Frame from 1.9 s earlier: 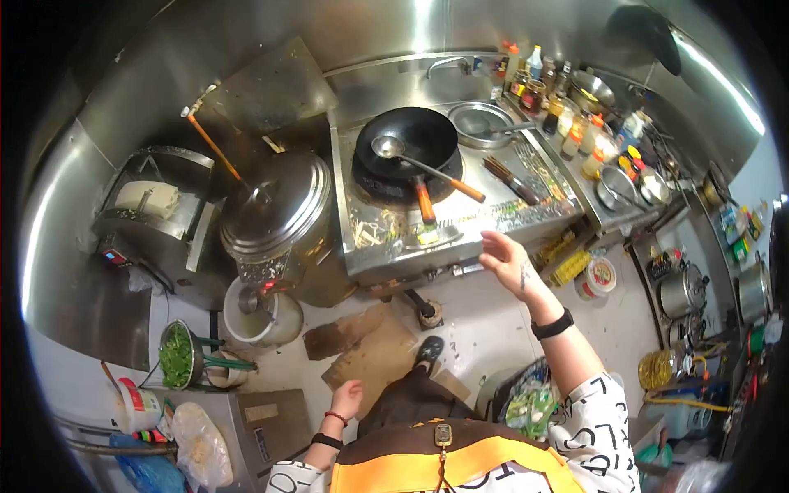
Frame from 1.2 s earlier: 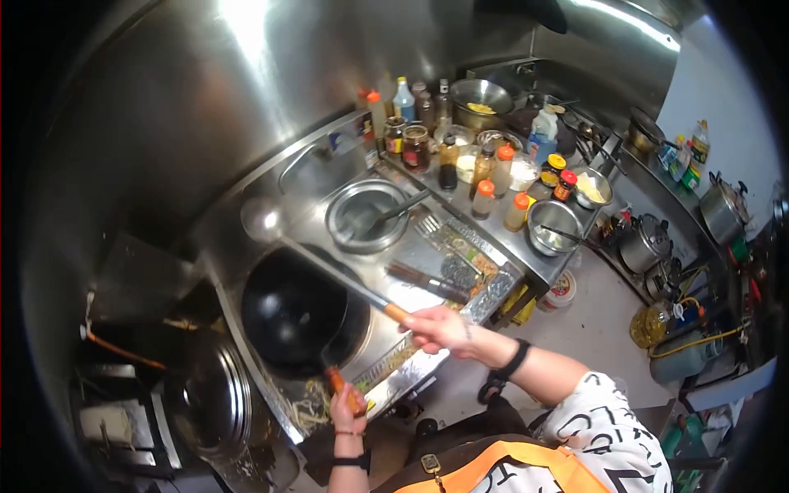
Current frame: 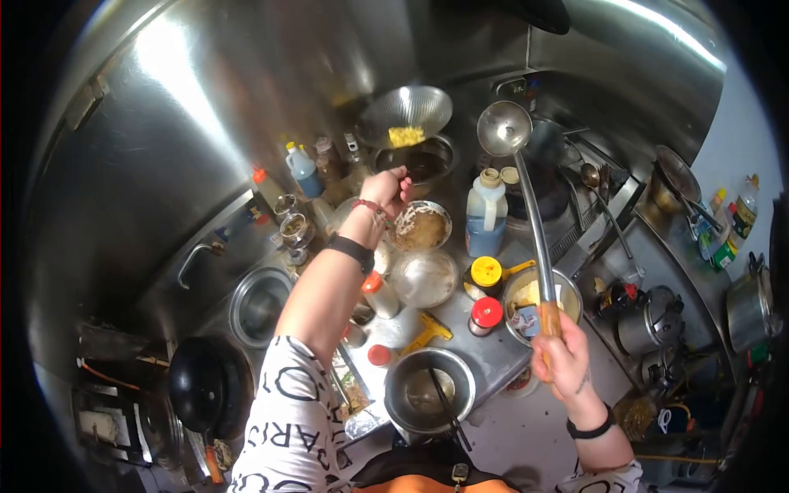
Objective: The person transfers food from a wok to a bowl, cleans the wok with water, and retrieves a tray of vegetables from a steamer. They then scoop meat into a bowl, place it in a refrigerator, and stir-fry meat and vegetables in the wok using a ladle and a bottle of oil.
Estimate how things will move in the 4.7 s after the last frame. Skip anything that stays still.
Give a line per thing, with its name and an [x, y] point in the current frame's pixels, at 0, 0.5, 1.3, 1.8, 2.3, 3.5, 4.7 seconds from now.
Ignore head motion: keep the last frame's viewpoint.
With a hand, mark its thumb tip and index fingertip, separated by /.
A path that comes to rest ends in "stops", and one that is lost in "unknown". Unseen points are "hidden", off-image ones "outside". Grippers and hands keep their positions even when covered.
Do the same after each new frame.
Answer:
long steel ladle with wooden handle: [530, 203] [405, 182] [414, 208] [404, 303] [238, 451] [152, 434] [190, 487]
steel strainer with scrambled egg: [406, 117] [376, 67] [390, 125] [390, 166] [347, 196] [347, 196] hidden
left hand: [403, 167]/[403, 173] [332, 146]/[335, 149] [383, 175]/[382, 178] [404, 193]/[405, 196] [235, 358]/[228, 334] outside outside
right hand: [541, 337]/[537, 311] [419, 215]/[420, 218] [470, 238]/[457, 242] [543, 315]/[526, 315] outside [206, 467]/[199, 447] outside

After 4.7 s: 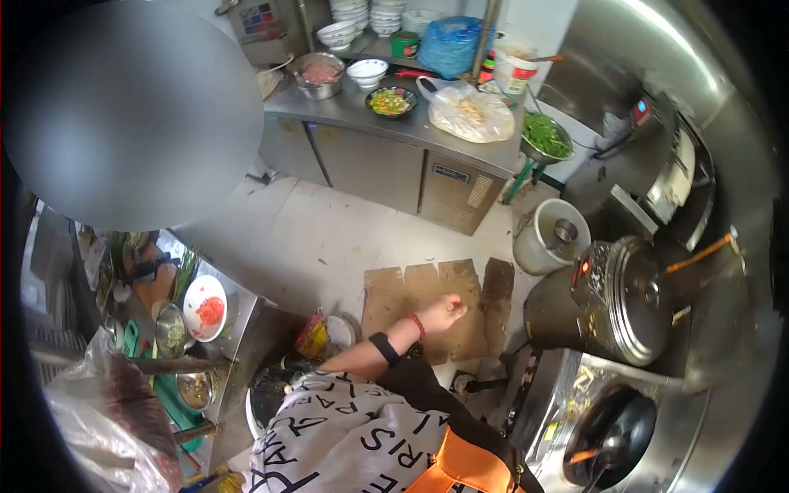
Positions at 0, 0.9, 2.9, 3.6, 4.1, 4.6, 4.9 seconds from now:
long steel ladle with wooden handle: [598, 471] [432, 60] [324, 88] [318, 87] [321, 74] [411, 72] [575, 193]
left hand: [465, 311]/[459, 312] [333, 124]/[333, 124] [292, 92]/[294, 92] [302, 90]/[304, 91] [296, 97]/[299, 98] [328, 132]/[331, 130] [370, 159]/[373, 159]
right hand: [582, 479]/[584, 465] [445, 116]/[449, 118] [329, 100]/[340, 91] [324, 94]/[332, 90] [316, 79]/[322, 87] [347, 102]/[361, 112] [444, 215]/[473, 229]

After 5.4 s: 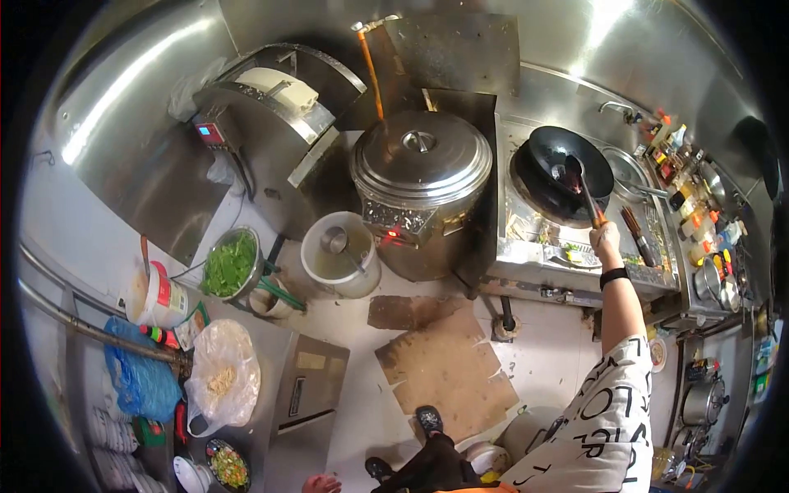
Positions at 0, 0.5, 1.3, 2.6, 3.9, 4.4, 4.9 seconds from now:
left hand: [327, 482]/[329, 478] [332, 487]/[337, 486] outside outside outside outside outside
right hand: [596, 230]/[599, 228] [592, 229]/[593, 217] outside outside outside outside outside

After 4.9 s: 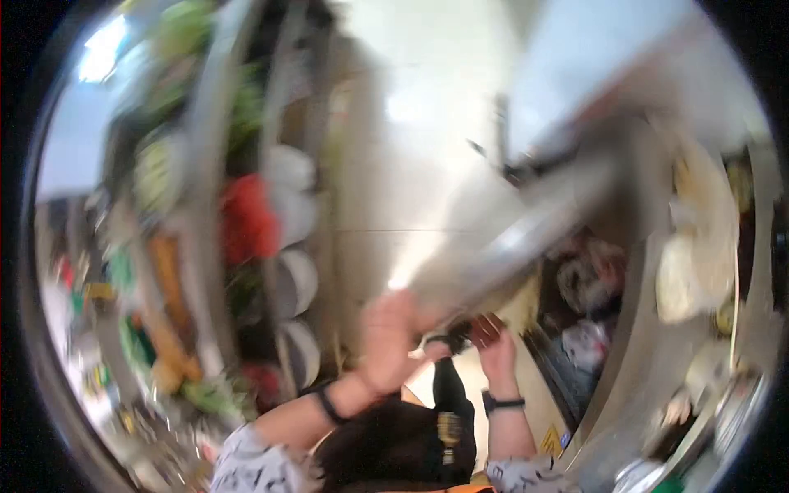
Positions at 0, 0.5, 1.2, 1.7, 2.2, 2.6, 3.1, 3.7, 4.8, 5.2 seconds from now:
stainless steel refrigerator door: [518, 240] [551, 299] hidden hidden hidden hidden hidden hidden hidden hidden
blue patterned bowl of sliced green vegetables: [158, 173] [158, 173] [158, 173] [159, 176] [152, 197] [213, 471] outside outside outside outside
left hand: [436, 345]/[416, 297] [374, 447]/[369, 439] [342, 476]/[344, 470] [279, 477]/[282, 470] outside outside outside outside outside outside
right hand: [508, 323]/[494, 316] [558, 374]/[580, 353] [370, 365]/[371, 352] [162, 205]/[175, 197] [141, 219]/[156, 206] outside/[214, 486] outside outside outside outside

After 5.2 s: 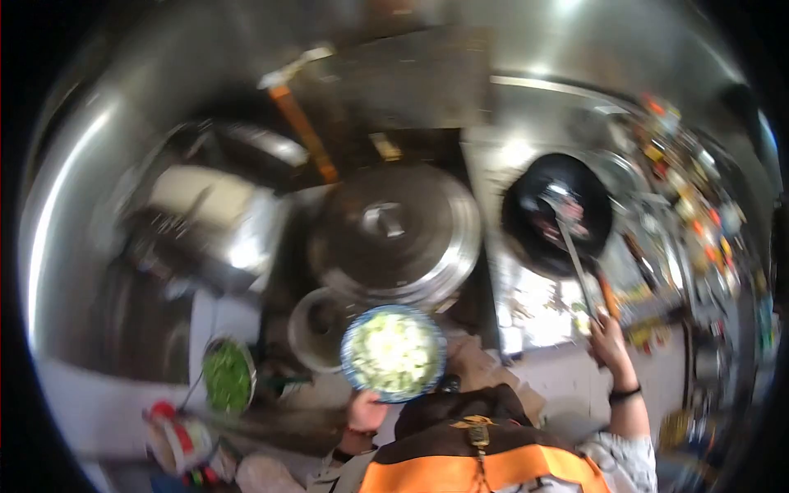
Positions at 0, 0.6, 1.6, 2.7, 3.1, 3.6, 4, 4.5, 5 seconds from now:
long steel ladle with wooden handle: [576, 261] [584, 246] [583, 248] [591, 267] [580, 262] [574, 260] [569, 268] [578, 256] [582, 255]
blue patterned bowl of sliced green vegetables: [393, 352] [402, 348] [410, 343] [412, 353] [410, 357] [412, 354] [424, 346] stops
left hand: [376, 393]/[378, 365] [383, 387]/[387, 360] [384, 383]/[392, 358] [385, 391]/[392, 364] [384, 393]/[392, 367] [385, 390]/[392, 360] [393, 383]/[403, 355] stops
right hand: [593, 318]/[591, 322] [592, 301]/[588, 302] [584, 296]/[580, 299] [596, 315]/[591, 318] [586, 306]/[581, 314] [583, 314]/[579, 316] [581, 319]/[576, 325] [583, 309]/[577, 310] [583, 298]/[578, 300]

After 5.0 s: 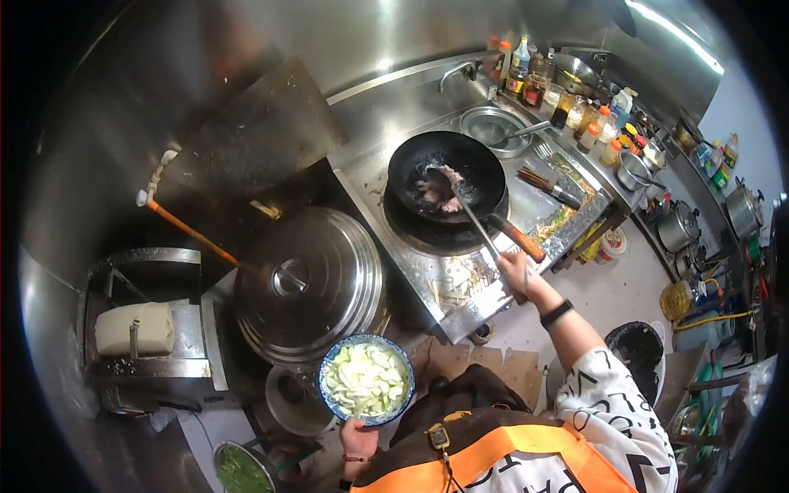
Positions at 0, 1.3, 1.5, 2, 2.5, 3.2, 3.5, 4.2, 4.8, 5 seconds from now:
long steel ladle with wooden handle: [475, 219] [476, 228] [487, 204] [491, 219] [478, 215] [473, 230] stops
blue patterned bowl of sliced green vegetables: [366, 380] [370, 381] [369, 383] [373, 383] [380, 374] [432, 330] [493, 306] [537, 337] [391, 373] [375, 397]
handful of dried red chilies: hidden hidden hidden hidden hidden hidden hidden hidden [589, 171] [494, 163]
left hand: [361, 422]/[359, 393] [367, 423]/[365, 395] [366, 425]/[361, 396] [368, 424]/[365, 396] [374, 418]/[372, 389] [429, 368]/[435, 345] [487, 356]/[491, 328] [519, 386]/[520, 351] [386, 421]/[381, 386] [387, 444]/[380, 416]
right hand: [497, 258]/[496, 261] [497, 261]/[497, 269] [497, 238]/[495, 243] [504, 259]/[501, 265] [495, 254]/[492, 263] [668, 277]/[667, 281] unknown

